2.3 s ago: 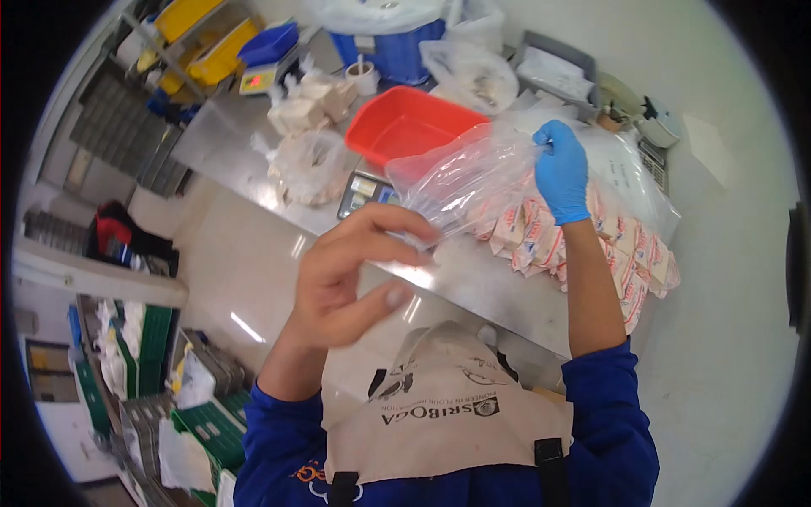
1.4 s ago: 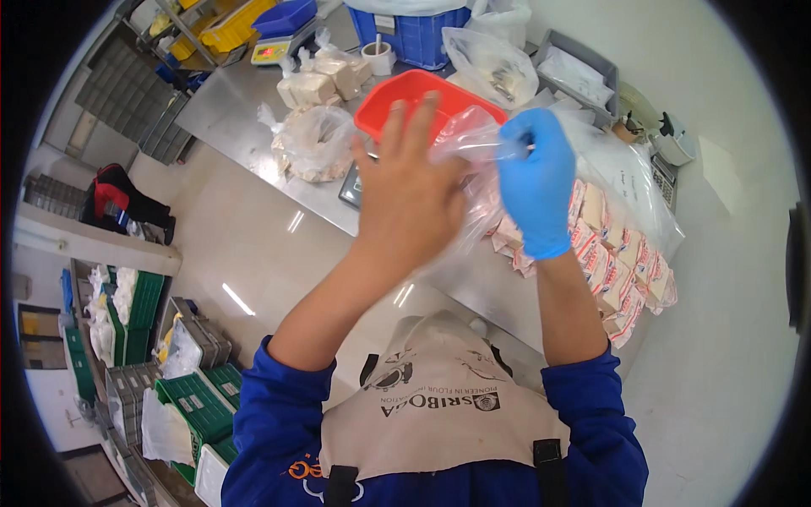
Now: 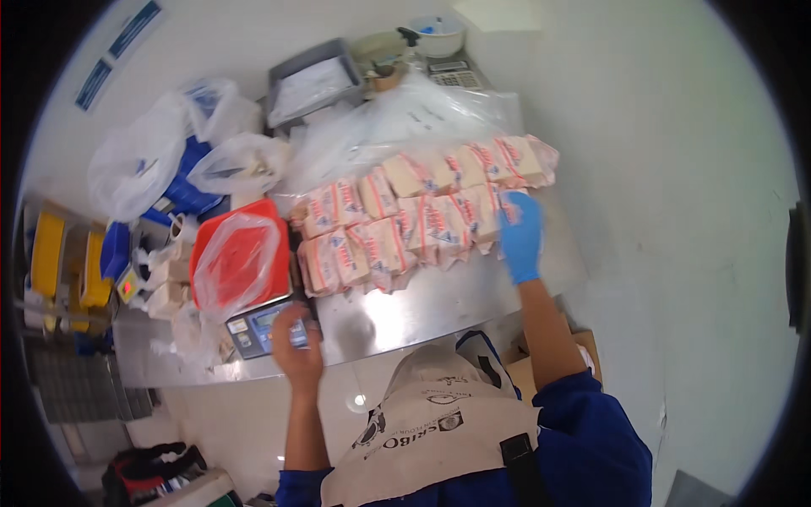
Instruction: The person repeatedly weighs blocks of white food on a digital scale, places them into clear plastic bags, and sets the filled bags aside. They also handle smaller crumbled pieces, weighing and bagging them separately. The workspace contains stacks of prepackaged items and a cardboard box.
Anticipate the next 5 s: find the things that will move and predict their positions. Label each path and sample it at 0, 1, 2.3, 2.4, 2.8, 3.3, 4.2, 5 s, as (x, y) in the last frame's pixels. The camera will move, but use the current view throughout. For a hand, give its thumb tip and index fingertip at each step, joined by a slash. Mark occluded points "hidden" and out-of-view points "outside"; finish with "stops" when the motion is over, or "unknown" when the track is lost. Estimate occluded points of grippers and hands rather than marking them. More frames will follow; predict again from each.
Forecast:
clear plastic bag: (237, 264) (237, 264) (217, 264) (220, 261) (208, 259) (216, 262) stops
white yeast block: (513, 209) (538, 259) (224, 267) (234, 258) (232, 249) (233, 257) stops
red and white paper wrapper: (512, 209) (551, 247) (169, 289) (172, 276) (375, 189) (547, 247) (540, 242) (540, 242)
white yeast block: (482, 213) (482, 213) (482, 213) (482, 213) (482, 213) (482, 213) (458, 285) (364, 311)
red and white paper wrapper: (479, 215) (479, 215) (479, 215) (479, 215) (479, 215) (479, 215) (465, 285) (371, 310)
left hand: (313, 327)/(304, 314) (549, 272)/(532, 240) (210, 295)/(187, 265) (212, 294)/(188, 266) (251, 286)/(228, 260) (457, 258)/(452, 240) (437, 291)/(432, 294) (358, 324)/(349, 326)
right hand: (494, 215)/(502, 207) (551, 271)/(550, 251) (176, 246)/(182, 231) (182, 241)/(185, 224) (460, 169)/(447, 149) (578, 274)/(586, 266) (486, 285)/(491, 289) (365, 330)/(380, 289)

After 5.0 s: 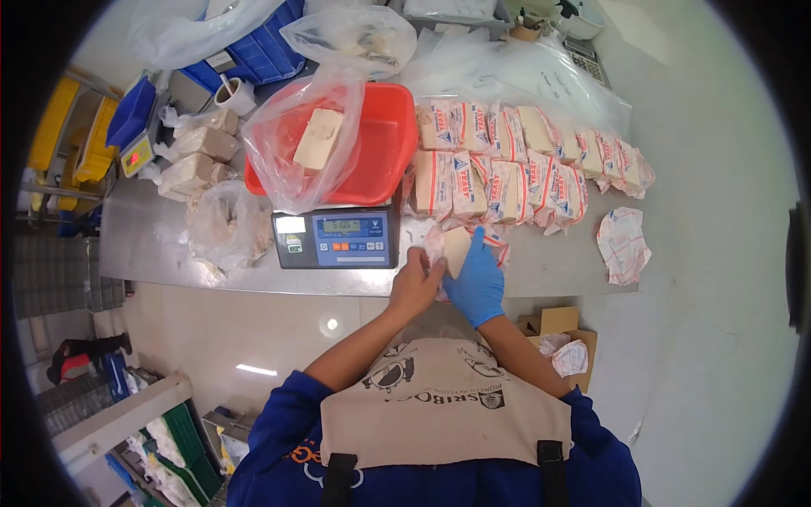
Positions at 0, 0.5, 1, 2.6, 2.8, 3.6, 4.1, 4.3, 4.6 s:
clear plastic bag: (304, 139) (304, 139) (303, 139) (289, 149) stops
broken piece of yeast block: hidden (472, 256) (445, 186) (278, 163) stops
red and white paper wrapper: (463, 250) (458, 246) (450, 271) stops
handful of yeast crumbles: hidden hidden hidden hidden hidden hidden (205, 233) (269, 94) (317, 121)
clear bag of crumbled yeast: (228, 226) (228, 226) (228, 226) (230, 230) (217, 249) (228, 265) (229, 264) (232, 261) (229, 257)
left hand: (442, 261)/(424, 260) (448, 246)/(429, 251) (307, 200)/(269, 160) (225, 252)/(217, 240) (252, 279)/(207, 263) (256, 297)/(208, 288) (233, 284)/(197, 274) (238, 282)/(202, 270) (230, 280)/(199, 268)
right hand: (446, 269)/(478, 231) (456, 271)/(483, 235) (427, 208)/(447, 141) (381, 228)/(375, 210) (243, 258)/(239, 255) (257, 265)/(258, 258) (193, 243)/(195, 240) (260, 112)/(251, 102) (320, 123)/(311, 109)

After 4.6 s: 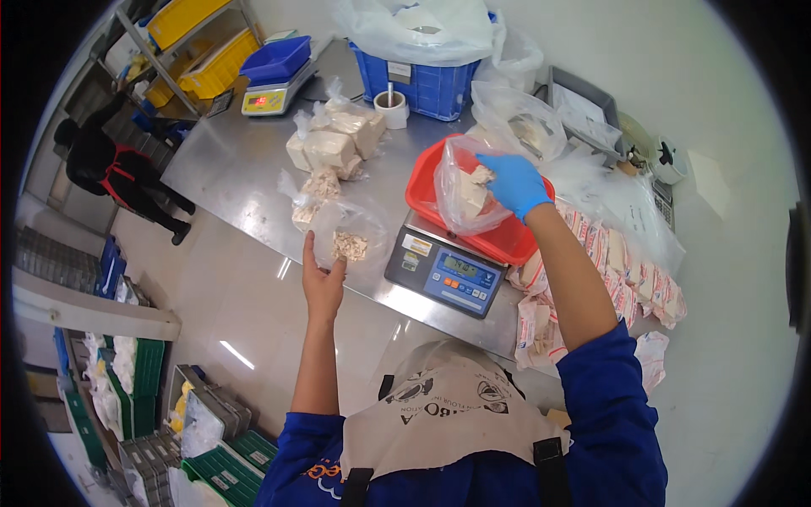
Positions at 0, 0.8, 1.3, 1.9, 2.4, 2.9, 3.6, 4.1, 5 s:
left hand: (341, 261)/(311, 234) (332, 278)/(307, 252) (333, 278)/(311, 252) (326, 279)/(307, 255) (325, 282)/(306, 257) (322, 284)/(305, 260) (312, 289)/(293, 267) (288, 279)/(271, 258) (327, 252)/(305, 223)
right hand: (485, 178)/(481, 163) (482, 157)/(486, 155) (485, 175)/(488, 163) (489, 151)/(493, 157) (486, 169)/(478, 163) (500, 149)/(486, 149) (496, 166)/(482, 153) (500, 141)/(491, 134) (457, 163)/(446, 152)

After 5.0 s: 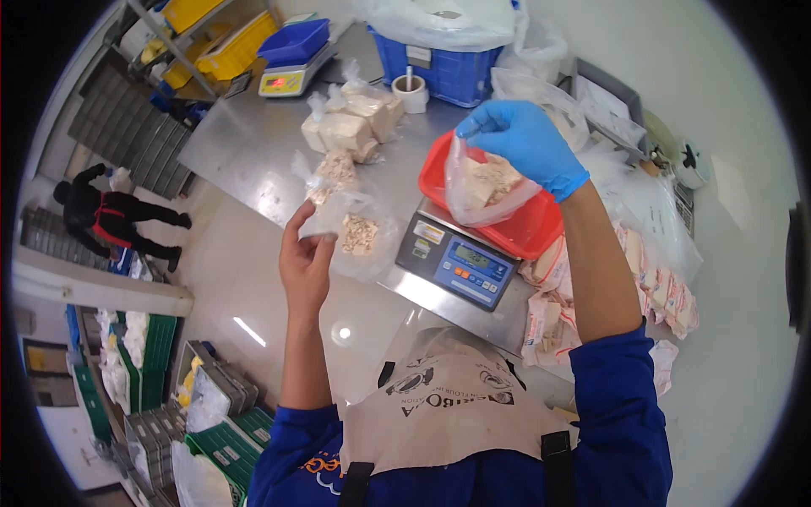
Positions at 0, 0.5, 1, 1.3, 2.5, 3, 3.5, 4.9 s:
clear plastic bag: (487, 181) (487, 156) (413, 161) (301, 345) (303, 272) (347, 234) (337, 277) (310, 332)
broken piece of yeast block: (471, 185) (474, 168) (460, 224) (283, 431) hidden hidden hidden hidden
handful of yeast crumbles: (499, 175) (502, 172) (504, 219) hidden hidden hidden hidden hidden
left hand: (336, 234)/(315, 204) (438, 123)/(440, 126) (191, 128)/(178, 115) (195, 160)/(192, 86) (286, 238)/(281, 229) (306, 246)/(309, 247) (317, 291)/(314, 279) (250, 299)/(258, 289)
right hand: (473, 150)/(463, 138) (549, 124)/(541, 121) outside (325, 222)/(318, 197) (353, 319)/(348, 307) (328, 284)/(319, 265) (314, 312)/(303, 293) (299, 303)/(280, 280)

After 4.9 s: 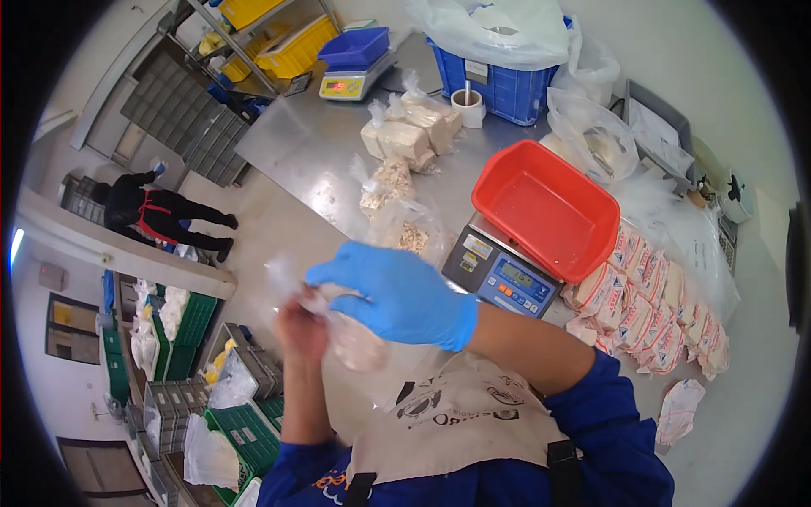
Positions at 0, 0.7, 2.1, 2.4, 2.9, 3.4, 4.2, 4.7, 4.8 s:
clear plastic bag: (348, 332) (368, 179) (350, 190) stops
clear plastic bag: hidden hidden (489, 368) (396, 373) (434, 388) (484, 400) (593, 237) (561, 227) (561, 224)
left hand: (293, 294)/(302, 285) (365, 193)/(354, 165) (429, 406)/(414, 345) (304, 378)/(274, 359) (393, 434)/(401, 420) (439, 396)/(472, 390) (552, 270)/(582, 260) (508, 237)/(572, 218) (502, 238)/(561, 215)
right hand: (341, 303)/(325, 279) (677, 280)/(678, 271) (579, 375)/(572, 334) (493, 377)/(489, 372) (481, 362)/(481, 358) (543, 352)/(534, 355) (638, 232)/(650, 221) (579, 212)/(576, 203) (571, 206)/(570, 197)

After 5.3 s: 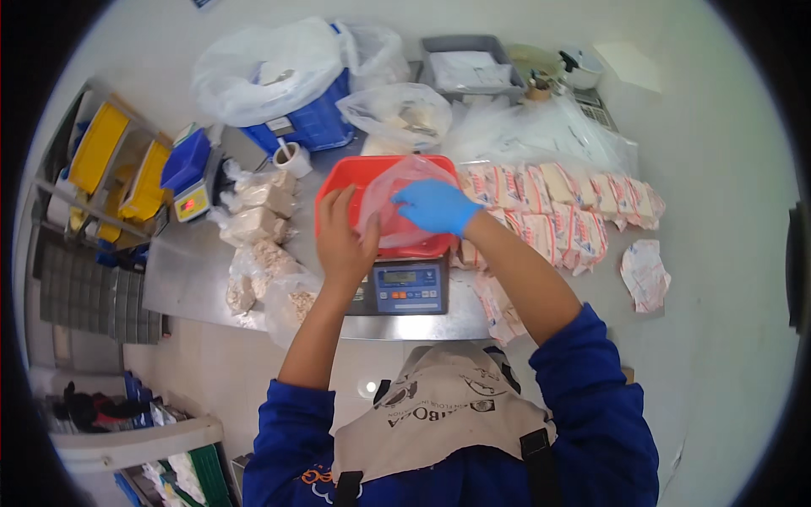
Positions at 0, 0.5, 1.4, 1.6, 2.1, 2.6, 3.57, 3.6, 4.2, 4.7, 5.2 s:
white yeast block: (494, 288) (490, 289) (406, 192) (388, 209) (384, 223) (384, 223) (384, 223) (384, 223) (384, 223) (389, 218) (395, 214)
red and white paper wrapper: (501, 311) (503, 302) (419, 188) (398, 175) (351, 167) (678, 216) (647, 273) (647, 273) (647, 273) (647, 273) hidden
clear plastic bag: (403, 205) (394, 205) (403, 202) (402, 202) (391, 212) (385, 211) (385, 211) (385, 211) (395, 203) (366, 194) (359, 200)
white yeast block: (587, 240) (587, 240) (587, 240) (587, 240) (587, 240) (587, 240) (596, 295) (597, 299) (535, 243) (368, 181) (353, 214)
red and white paper wrapper: (587, 242) (587, 242) (587, 242) (587, 242) (587, 242) (587, 242) (597, 297) (597, 301) (532, 249) (381, 161) (332, 153)
left hand: (374, 225)/(356, 196) (470, 318)/(481, 314) (371, 226)/(373, 207) (376, 221)/(366, 186) (365, 225)/(346, 190) (436, 287)/(440, 266) (587, 288)/(583, 261) (591, 288)/(583, 262) (398, 203)/(372, 176) (339, 200)/(328, 132) (309, 183)/(311, 153)
right hand: (407, 213)/(404, 202) (531, 298)/(532, 288) (436, 157)/(428, 151) (406, 138)/(396, 134) (383, 167)/(357, 157) (691, 259)/(694, 249) (599, 308)/(593, 303) (601, 313)/(595, 307) (536, 277)/(547, 234) (389, 143)/(379, 145) (309, 117)/(325, 112)

